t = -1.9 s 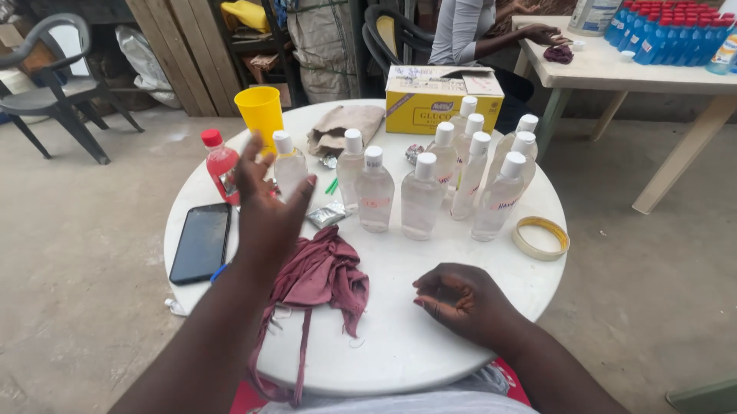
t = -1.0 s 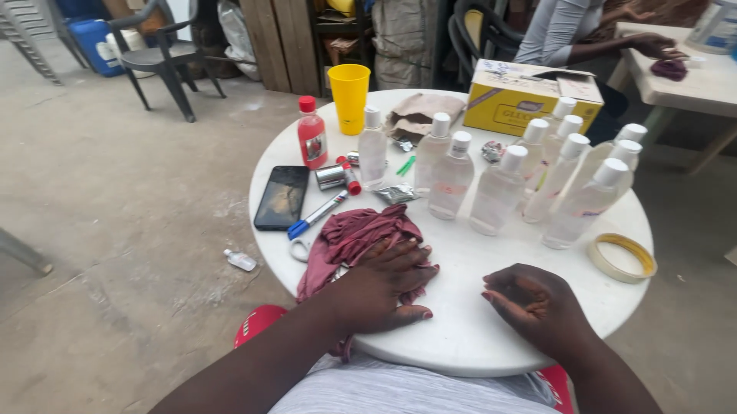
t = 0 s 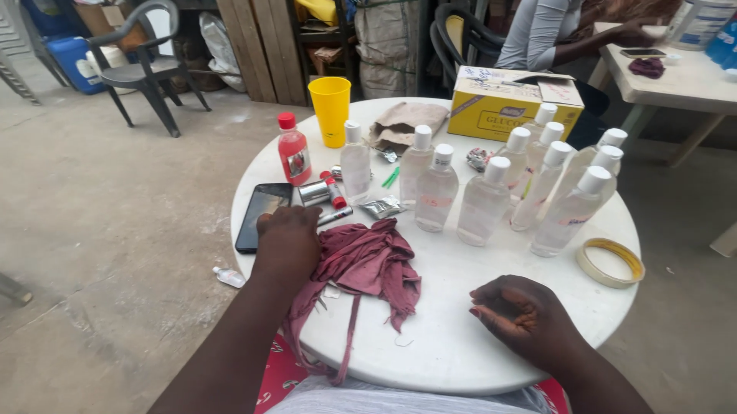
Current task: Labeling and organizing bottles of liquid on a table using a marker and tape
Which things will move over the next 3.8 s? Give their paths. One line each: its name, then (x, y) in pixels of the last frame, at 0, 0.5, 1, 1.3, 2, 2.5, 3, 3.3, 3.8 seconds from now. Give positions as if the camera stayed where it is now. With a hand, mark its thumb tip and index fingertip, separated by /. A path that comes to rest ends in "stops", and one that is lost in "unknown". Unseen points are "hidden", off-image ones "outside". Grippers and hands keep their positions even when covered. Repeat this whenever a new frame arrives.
silver marker: (326, 219) (478, 330) (478, 332) (491, 319) (572, 291) (536, 189) (496, 246) (507, 322) (510, 321)
blue marker cap: hidden hidden hidden (439, 318) (434, 284) (426, 297) hidden hidden hidden
clear bottle with white cap: (484, 204) (484, 204) (484, 204) (484, 204) (484, 204) (484, 209) (469, 309) (449, 270) (455, 287)
left hand: (308, 235)/(318, 222) (462, 338)/(449, 329) (459, 345)/(432, 332) (455, 337)/(438, 320) (439, 284)/(437, 298) (453, 310)/(447, 305) (482, 308)/(483, 285) (456, 260)/(453, 268) (449, 250)/(446, 274)
right hand: (474, 313)/(476, 302) (460, 323)/(484, 341) (470, 321)/(500, 344) (485, 315)/(488, 337) (570, 270)/(550, 244) (500, 174)/(523, 149) (466, 254)/(469, 221) (502, 305)/(475, 290) (473, 306)/(474, 294)

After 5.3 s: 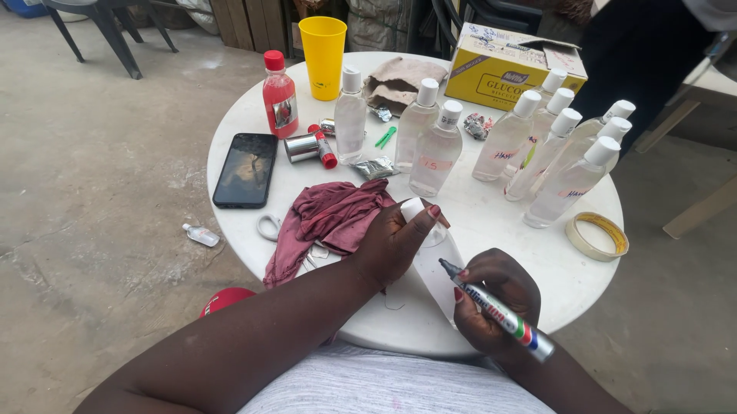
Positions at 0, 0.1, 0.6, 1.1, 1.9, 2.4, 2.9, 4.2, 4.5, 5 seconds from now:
silver marker: (499, 312) (501, 303) (503, 309) (501, 304) (500, 303) (510, 297) (513, 293) (522, 284) (504, 275) (504, 262)
clear bottle with white cap: (435, 259) (435, 258) (435, 259) (433, 258) (432, 258) (433, 260) (435, 261) (440, 271) (444, 259) (473, 240)
left hand: (434, 209)/(442, 226) (437, 213)/(443, 225) (438, 217)/(447, 229) (437, 215)/(445, 227) (435, 213)/(444, 225) (435, 214)/(442, 226) (435, 215)/(442, 227) (438, 223)/(446, 232) (439, 232)/(446, 225) (480, 265)/(484, 231)
right hand: (459, 289)/(463, 278) (461, 288)/(458, 275) (459, 287)/(461, 280) (457, 285)/(456, 277) (457, 281)/(457, 277) (466, 279)/(463, 271) (470, 275)/(467, 266) (485, 263)/(483, 251) (449, 292)/(481, 236) (463, 274)/(499, 220)

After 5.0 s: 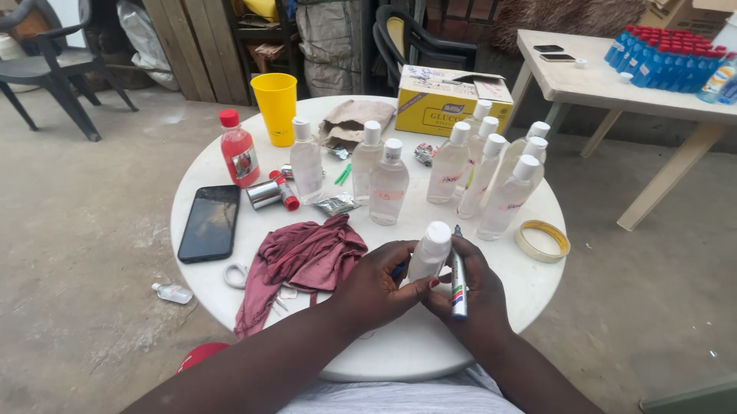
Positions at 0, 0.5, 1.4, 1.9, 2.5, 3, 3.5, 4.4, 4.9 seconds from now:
silver marker: (458, 276) (525, 264) (512, 298) (477, 286) (483, 306) (477, 302) (481, 303) (482, 295) (484, 290)
blue marker cap: hidden (451, 209) (385, 198) (379, 231) hidden hidden hidden hidden hidden
clear bottle with white cap: (427, 260) (474, 197) stops
clear bottle with white cap: (387, 186) (387, 186) (408, 238) (414, 259) (410, 268) stops
left hand: (434, 282)/(435, 250) (478, 212)/(468, 198) (413, 190)/(392, 185) (411, 217)/(405, 224) (407, 219)/(407, 231) (408, 219)/(408, 231) stops
right hand: (425, 293)/(449, 238) (492, 261)/(512, 231) (491, 280)/(486, 257) (450, 277)/(450, 266) (440, 294)/(447, 282) (437, 287)/(443, 280) (440, 285)/(448, 282) (442, 277)/(450, 275) (442, 272)/(447, 270)

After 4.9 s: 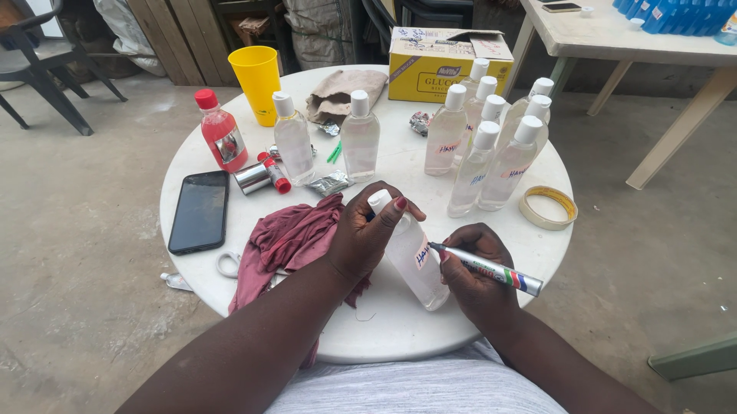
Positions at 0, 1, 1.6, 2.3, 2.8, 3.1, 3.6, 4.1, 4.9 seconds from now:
silver marker: (488, 269) (496, 255) (488, 257) (506, 261) (527, 265) (528, 272) (482, 281) (482, 277) (478, 286)
blue marker cap: hidden hidden hidden (425, 155) (347, 141) (343, 153) (375, 230) (377, 232) (380, 234)
clear bottle with white cap: (411, 251) (415, 255) (413, 213) (442, 162) stops
clear bottle with white cap: (359, 139) (359, 139) (359, 139) (359, 139) (362, 140) (374, 160) (411, 245) stops
left hand: (406, 199)/(409, 212) (412, 209)/(412, 218) (433, 209)/(419, 190) (458, 154)/(442, 123) (382, 137)/(349, 115) (388, 151)/(372, 137) (408, 214)/(406, 210) (411, 217)/(406, 213) (414, 219)/(408, 213)
right hand: (443, 253)/(449, 250) (455, 250)/(458, 221) (444, 262)/(462, 217) (480, 247)/(471, 224) (506, 250)/(497, 223) (501, 255)/(495, 234) (441, 268)/(452, 259) (439, 271)/(451, 253) (438, 274)/(441, 263)

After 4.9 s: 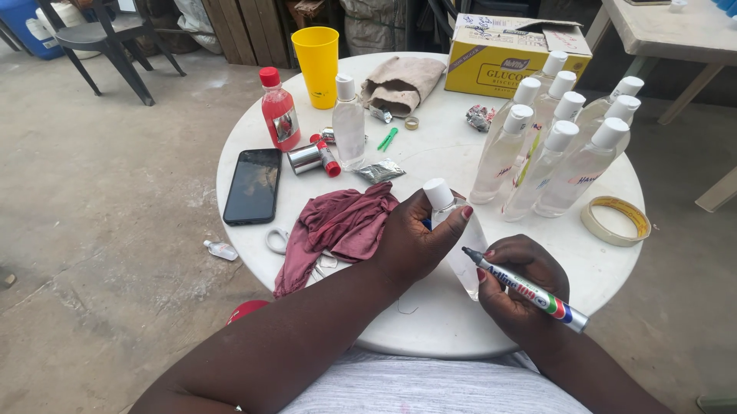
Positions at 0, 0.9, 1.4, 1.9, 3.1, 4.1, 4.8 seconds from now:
silver marker: (527, 290) (522, 291) (522, 290) (526, 286) (545, 278) (575, 276) (555, 267)
clear bottle with white cap: (459, 239) (458, 241) (456, 242) (457, 241) (461, 244) (447, 138) (449, 138)
left hand: (466, 211)/(458, 205) (464, 212)/(458, 206) (462, 213)/(457, 206) (463, 213)/(457, 207) (464, 215)/(460, 211) (474, 120)/(458, 111) (449, 225)/(456, 225)
right hand: (483, 271)/(489, 261) (478, 272)/(480, 266) (480, 267)/(484, 261) (487, 265)/(488, 256) (502, 256)/(511, 250) (533, 258)/(541, 251) (533, 255)/(522, 243)

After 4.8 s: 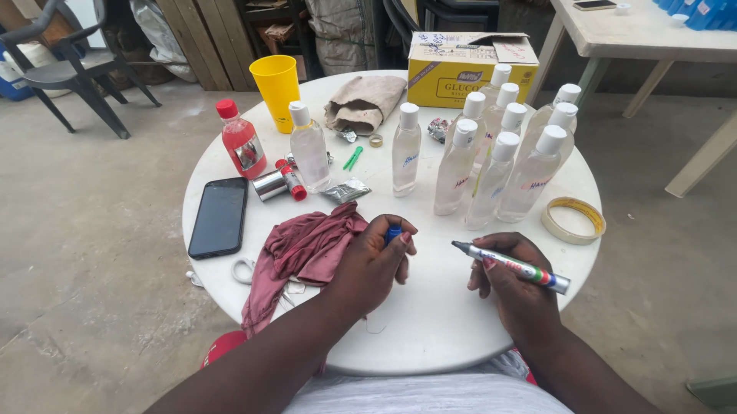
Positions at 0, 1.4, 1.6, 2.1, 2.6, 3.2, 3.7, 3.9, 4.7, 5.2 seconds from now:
silver marker: (514, 267) (473, 259) (461, 259) (463, 263) (443, 262) (453, 253) stops
blue marker cap: (394, 235) hidden hidden hidden (406, 255) (411, 246) stops
clear bottle with white cap: (455, 171) (455, 171) (455, 171) (455, 171) (455, 171) (455, 171) (455, 171) (455, 171) (460, 167) (417, 150)
clear bottle with white cap: (405, 152) (405, 152) (405, 152) (405, 152) (405, 152) (405, 152) (408, 145) (406, 134) (409, 119) (409, 119)
left hand: (408, 236)/(415, 235) (430, 274)/(436, 254) (426, 271)/(430, 250) (435, 268)/(437, 255) (437, 261)/(414, 199) (436, 180)/(383, 131) (416, 171)/(405, 145) (411, 159)/(400, 132) (462, 187)/(457, 142) (426, 168)/(414, 127)
right hand: (488, 258)/(478, 247) (478, 260)/(480, 257) (463, 265)/(470, 258) (463, 267)/(465, 263) (471, 265)/(476, 264) (541, 217)/(550, 212) (516, 235)/(520, 233) (511, 237)/(515, 237) (505, 240)/(510, 229) (554, 194)/(560, 196)

